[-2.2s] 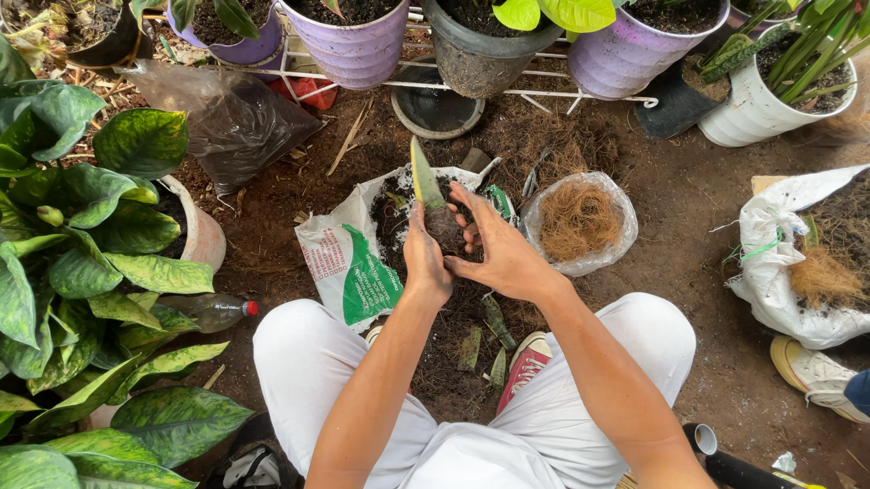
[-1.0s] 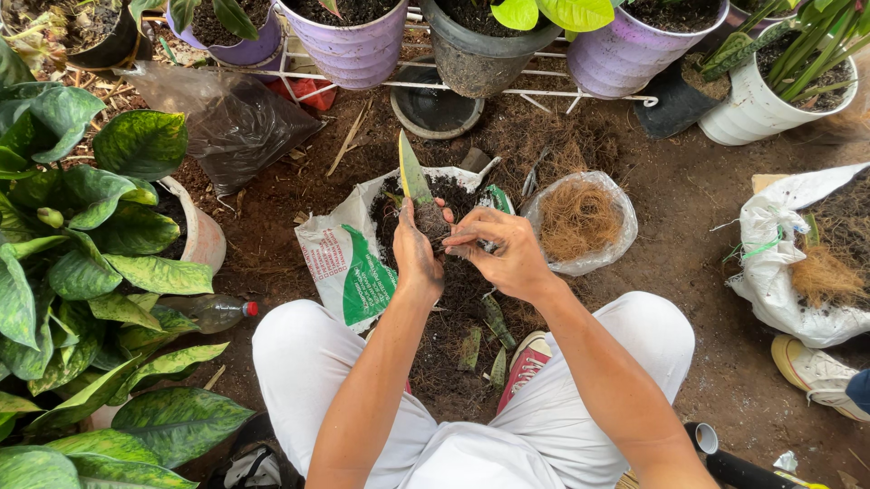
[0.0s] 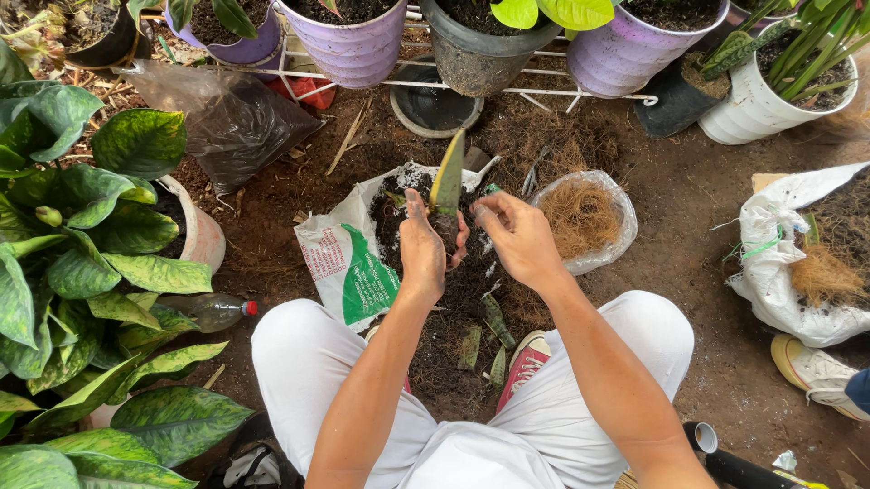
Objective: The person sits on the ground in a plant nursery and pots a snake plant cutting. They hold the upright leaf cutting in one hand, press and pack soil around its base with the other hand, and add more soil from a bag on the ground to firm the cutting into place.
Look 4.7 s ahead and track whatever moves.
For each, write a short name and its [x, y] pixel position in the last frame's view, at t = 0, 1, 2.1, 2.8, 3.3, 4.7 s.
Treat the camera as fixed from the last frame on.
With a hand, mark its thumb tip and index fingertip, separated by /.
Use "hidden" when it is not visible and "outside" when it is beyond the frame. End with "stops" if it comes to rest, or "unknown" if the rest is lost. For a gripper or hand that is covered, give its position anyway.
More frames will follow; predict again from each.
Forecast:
snake plant cutting with soil ball: [446, 192] [489, 198] [535, 180] [546, 187] [533, 180] [534, 201]
left hand: [407, 191]/[458, 222] [429, 216]/[439, 174] [448, 212]/[485, 213] [444, 210]/[484, 219] [447, 207]/[488, 222] [443, 211]/[485, 215]
right hand: [480, 214]/[482, 217] [471, 216]/[447, 206] [516, 192]/[501, 204] [513, 190]/[488, 181] [515, 193]/[488, 189] [509, 223]/[507, 235]

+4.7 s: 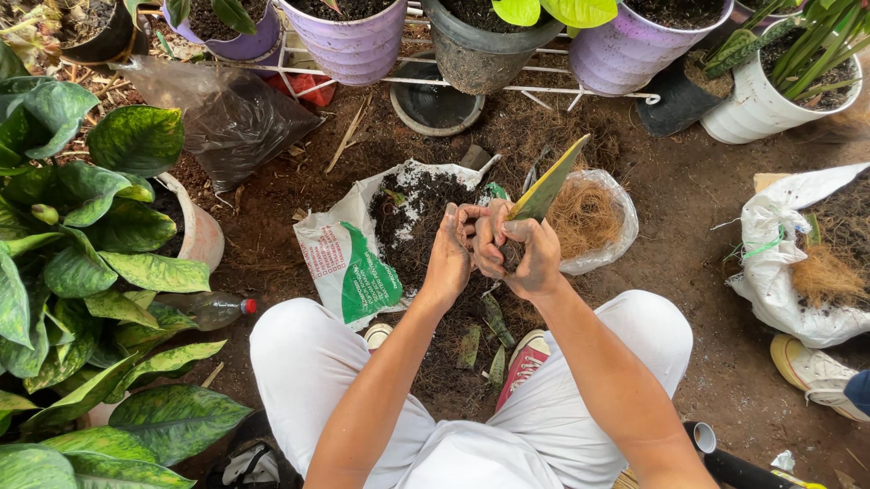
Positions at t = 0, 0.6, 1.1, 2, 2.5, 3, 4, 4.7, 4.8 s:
snake plant cutting with soil ball: [536, 201] [538, 197] [525, 191] [537, 183] [518, 185] [532, 182] [527, 177] [541, 182] [549, 183]
right hand: [511, 224]/[508, 236] [515, 211]/[509, 227] [504, 213]/[491, 214] [499, 198]/[493, 185] [485, 203]/[484, 183] [490, 207]/[496, 208] [500, 198]/[494, 191] [511, 199]/[512, 221] [519, 192]/[519, 221]

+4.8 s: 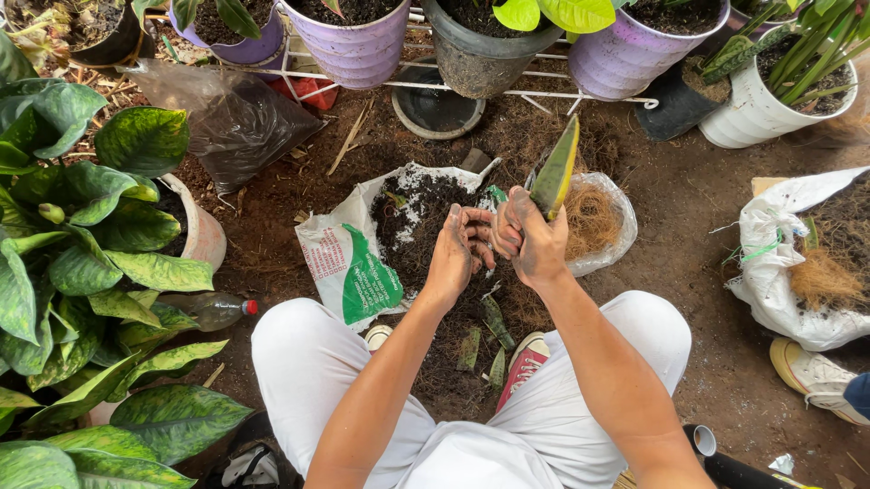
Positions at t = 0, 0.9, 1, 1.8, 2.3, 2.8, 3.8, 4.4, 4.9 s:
snake plant cutting with soil ball: [549, 186] [562, 174] [562, 175] [547, 179] [554, 180] [554, 183] [544, 175] stops
left hand: [451, 206]/[491, 222] [456, 216]/[496, 246] [491, 226]/[506, 252] [510, 246]/[511, 261] [510, 246]/[506, 260] [509, 248]/[505, 263] [522, 249]/[498, 255] [514, 248]/[505, 248] [516, 248]/[490, 253]
right hand: [520, 195]/[520, 223] [540, 177]/[535, 201] [548, 172]/[538, 196] [531, 181]/[527, 210] [535, 181]/[531, 209] [533, 186]/[527, 213] [527, 179]/[527, 205] [528, 183]/[526, 208] [526, 183]/[520, 203]

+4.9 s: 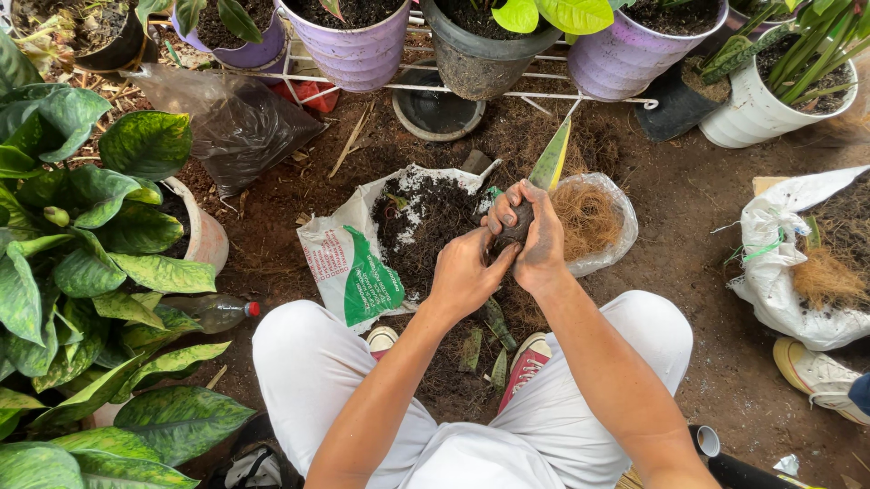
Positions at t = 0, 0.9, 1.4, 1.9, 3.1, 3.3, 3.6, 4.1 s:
snake plant cutting with soil ball: [541, 178] [539, 178] [541, 179] [542, 180] [570, 173] [566, 174] [559, 174] [557, 177]
left hand: [517, 249]/[491, 253] [506, 247]/[497, 254] [508, 249]/[505, 255] [506, 251]/[501, 259] [509, 239]/[511, 245] [522, 251]/[505, 242] [514, 243]/[507, 242] [514, 246]/[500, 252]
right hand: [526, 184]/[521, 204] [521, 187]/[516, 205] [520, 187]/[519, 208] [523, 187]/[520, 206] [548, 179]/[543, 196] [545, 179]/[541, 196] [540, 179]/[536, 197] [538, 181]/[533, 199]

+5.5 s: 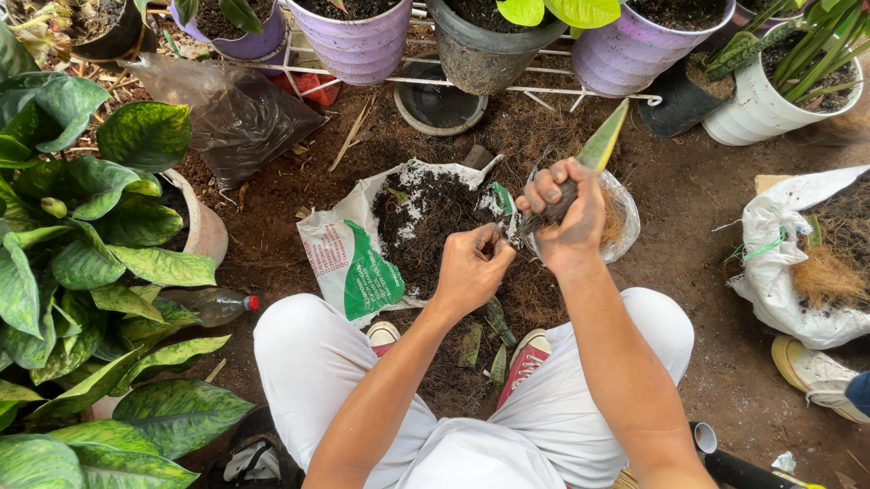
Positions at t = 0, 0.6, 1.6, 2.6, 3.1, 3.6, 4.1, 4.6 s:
snake plant cutting with soil ball: [585, 162] [573, 162] [570, 164] [554, 166] [555, 166] [545, 165] stops
left hand: [507, 245]/[492, 259] [525, 244]/[508, 230] [519, 241]/[508, 235] [513, 240]/[510, 259] [509, 239]/[502, 245] [509, 240]/[503, 255] [508, 239]/[509, 240] [482, 224]/[495, 226]
right hand: [571, 161]/[565, 181] [556, 169]/[548, 188] [557, 168]/[549, 189] [540, 175]/[533, 195] [540, 173]/[531, 197] [554, 168]/[524, 187] [538, 187]/[523, 196] [530, 173]/[521, 204]

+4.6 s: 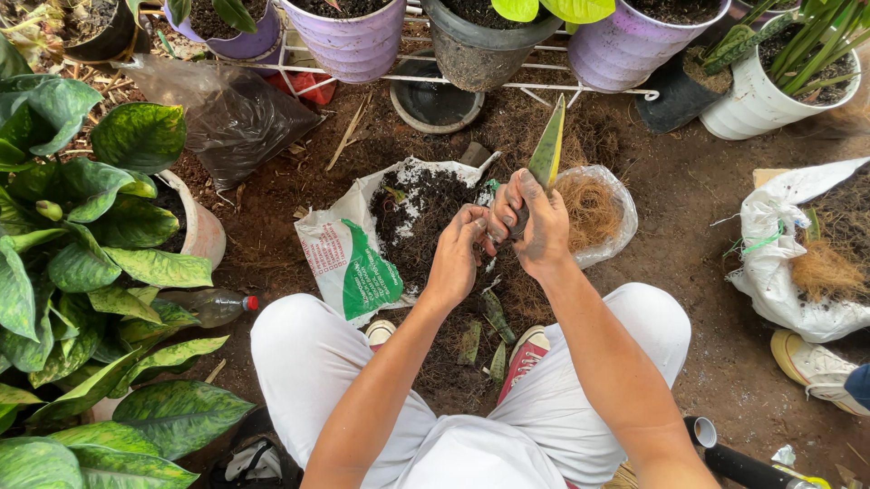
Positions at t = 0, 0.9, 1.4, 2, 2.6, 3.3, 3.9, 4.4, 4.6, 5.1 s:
snake plant cutting with soil ball: [541, 168] [506, 172] [478, 176] [391, 184] [378, 195] [370, 228] [383, 251] [385, 253] [393, 244] [411, 206]
small clump of dark soil: hidden hidden hidden hidden hidden hidden hidden [450, 247] [449, 251] [456, 204]
left hand: [479, 222]/[492, 224] [499, 227]/[493, 195] [470, 207]/[476, 194] [388, 199]/[393, 200] [377, 211]/[387, 211] [364, 241]/[372, 234] [377, 267]/[384, 263] [380, 268]/[386, 265] [388, 260]/[395, 256] [403, 216]/[417, 213]
right hand: [526, 170]/[517, 201] [507, 193]/[493, 182] [492, 204]/[474, 177] [428, 258]/[432, 252] [445, 272]/[450, 266] [462, 263]/[461, 236] [443, 261]/[443, 229] [455, 263]/[445, 255] [450, 260]/[446, 245] [441, 202]/[447, 193]

